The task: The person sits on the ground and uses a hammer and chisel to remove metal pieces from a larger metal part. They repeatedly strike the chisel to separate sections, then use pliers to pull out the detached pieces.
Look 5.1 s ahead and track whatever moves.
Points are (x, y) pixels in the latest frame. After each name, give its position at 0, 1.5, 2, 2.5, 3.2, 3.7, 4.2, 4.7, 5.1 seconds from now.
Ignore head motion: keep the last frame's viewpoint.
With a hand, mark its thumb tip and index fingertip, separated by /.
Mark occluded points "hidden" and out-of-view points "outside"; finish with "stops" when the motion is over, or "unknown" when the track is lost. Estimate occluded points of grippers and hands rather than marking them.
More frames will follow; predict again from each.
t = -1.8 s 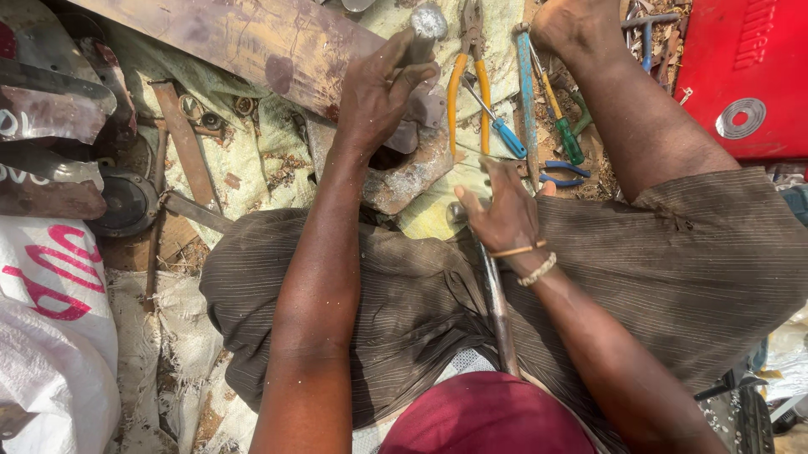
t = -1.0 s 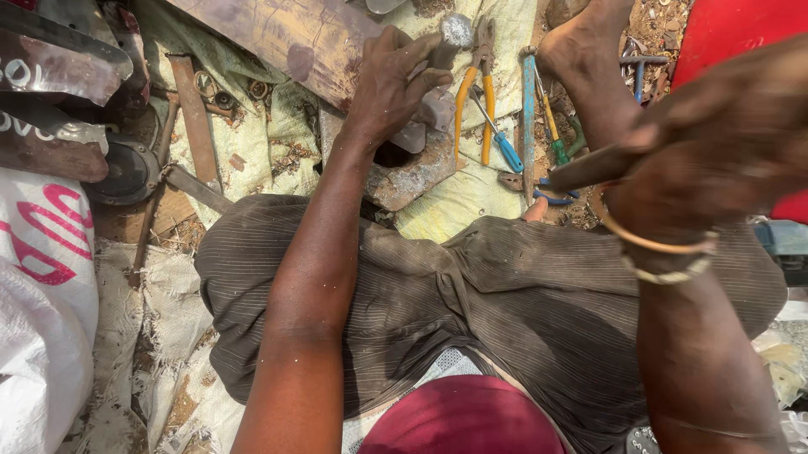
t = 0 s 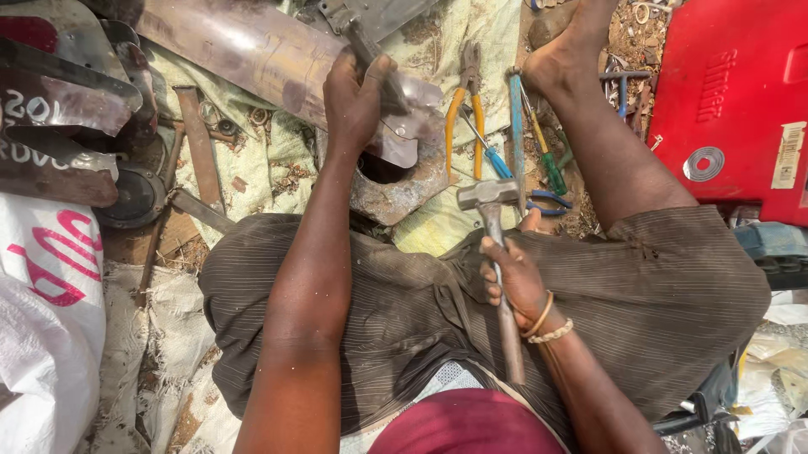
steel hammer: (496, 242) (466, 251) (463, 249) (463, 249) (461, 250) (696, 208) (669, 257) (629, 208) (447, 106)
pointed steel punch chisel: (372, 63) (341, 49) (359, 47) (398, 50) (421, 68) (418, 92) (426, 77) (416, 82) (412, 70)
brown metal fan blade with bracket: (278, 57) (271, 57) (267, 41) (279, 44) (254, 68) stops
left hand: (381, 56)/(380, 64) (324, 35)/(334, 39) (347, 32)/(355, 38) (415, 74)/(401, 49) (421, 94)/(417, 56) (421, 109)/(418, 82) (420, 100)/(418, 76) (420, 110)/(418, 82) (422, 109)/(418, 92)
right hand: (483, 241)/(483, 250) (459, 242)/(471, 238) (434, 106)/(449, 93) (434, 108)/(446, 96) (450, 262)/(461, 263) (630, 179)/(646, 155) (652, 132)/(683, 132) (629, 127)/(653, 128) (467, 149)/(488, 109)

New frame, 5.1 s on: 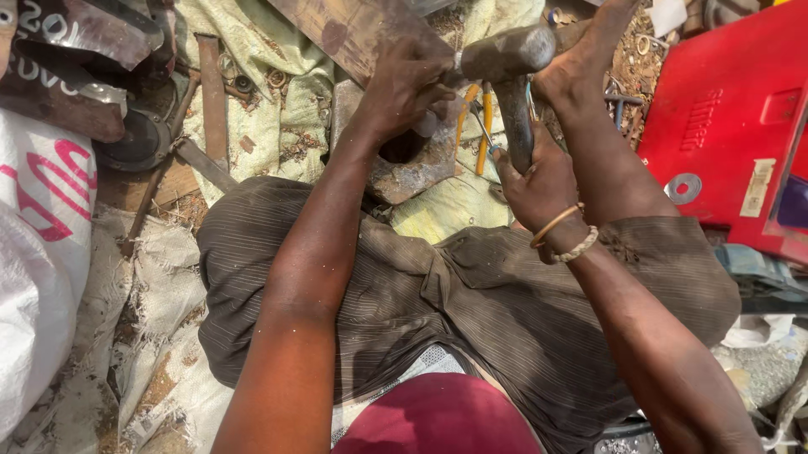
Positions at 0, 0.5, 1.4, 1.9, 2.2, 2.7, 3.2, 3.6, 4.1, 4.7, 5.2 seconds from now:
steel hammer: (513, 101) (531, 116) (762, 157) (470, 275) (460, 282) stops
pointed steel punch chisel: (452, 73) (464, 82) (456, 77) (373, 25) (350, 55) (316, 101) (286, 141) stops
brown metal fan blade with bracket: (343, 25) (343, 25) (343, 25) (343, 25) (343, 25) (398, 40) (363, 52) (367, 50) (382, 60) (408, 66) (412, 72)
blue-handled screwdriver: (486, 136) (486, 136) (486, 136) (486, 136) (486, 136) (486, 136) (486, 136) (486, 136) (522, 145) (503, 113) (483, 106)
left hand: (454, 112)/(452, 96) (455, 112)/(451, 98) (453, 108)/(452, 95) (385, 45)/(367, 52) (321, 73)/(291, 63) (298, 25)/(297, 40) (271, 30)/(243, 21) (328, 68)/(320, 45) (345, 55)/(310, 23) (373, 46)/(358, 35) (387, 47)/(377, 44)
right hand: (503, 152)/(528, 118) (522, 171)/(528, 154) (573, 132)/(595, 134) (457, 300)/(468, 296) (458, 220)/(474, 188) (531, 157)/(516, 157) (443, 198)/(436, 194) (463, 183)/(482, 154) (509, 163)/(516, 154) (510, 133)/(508, 119) (486, 128)/(479, 116)

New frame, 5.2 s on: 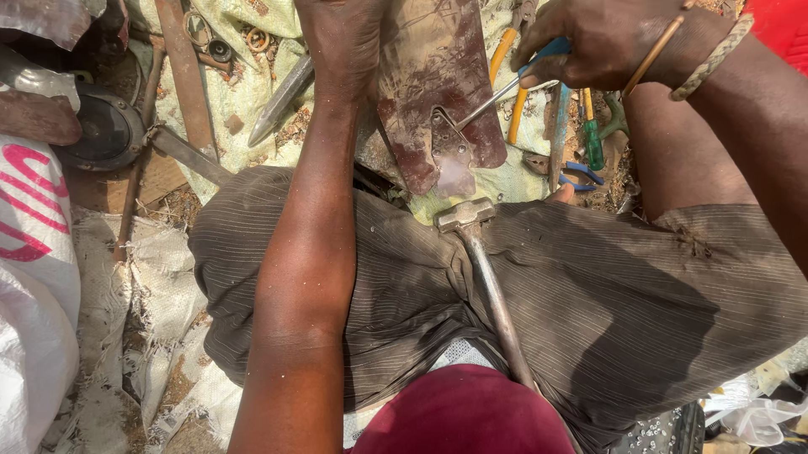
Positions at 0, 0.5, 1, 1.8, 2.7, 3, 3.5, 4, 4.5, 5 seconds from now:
steel hammer: (482, 262) (482, 262) (482, 262) (482, 262) (521, 160) (745, 130) outside (476, 235) (460, 244) (460, 244)
brown metal fan blade with bracket: (427, 44) (419, 49) (427, 62) hidden hidden hidden (266, 162) hidden hidden (218, 121)
blue-handled screwdriver: (524, 74) (487, 103) (442, 170) (553, 199) (508, 203) (508, 203) (508, 203) (508, 203) (497, 208) (438, 72)
left hand: outside outside outside (453, 26)/outside (421, 12)/outside (386, 6)/outside (380, 4)/outside outside/(329, 1) outside/(335, 24) outside
right hand: (521, 86)/(511, 68) (586, 2)/(552, 53) (461, 220)/(461, 217) (512, 227)/(542, 222) (508, 199)/(533, 132) (581, 185)/(643, 128) (681, 218)/(757, 142) (483, 252)/(475, 237) (507, 198)/(491, 185) (500, 38)/outside

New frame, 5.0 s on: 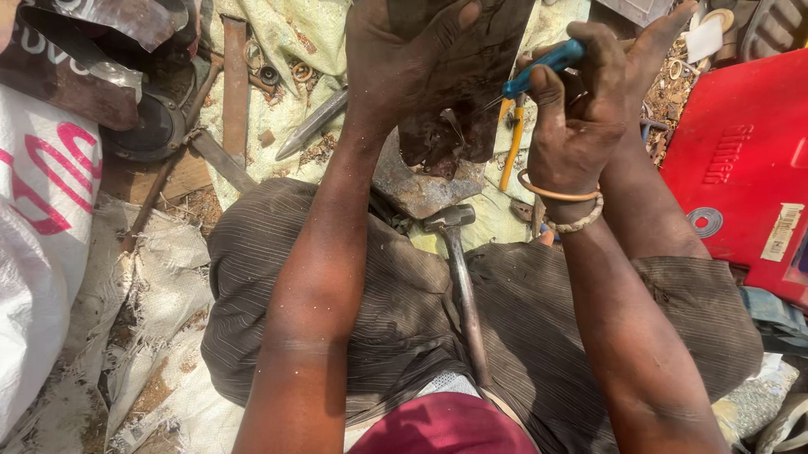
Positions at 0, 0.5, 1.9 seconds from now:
brown metal fan blade with bracket: (465, 57) (457, 59) (459, 34)
blue-handled screwdriver: (511, 88) (485, 90) hidden
left hand: (465, 20)/outside (456, 21)/outside outside
right hand: (532, 84)/(568, 44) (483, 57)/(494, 72) (432, 103)/(440, 149)

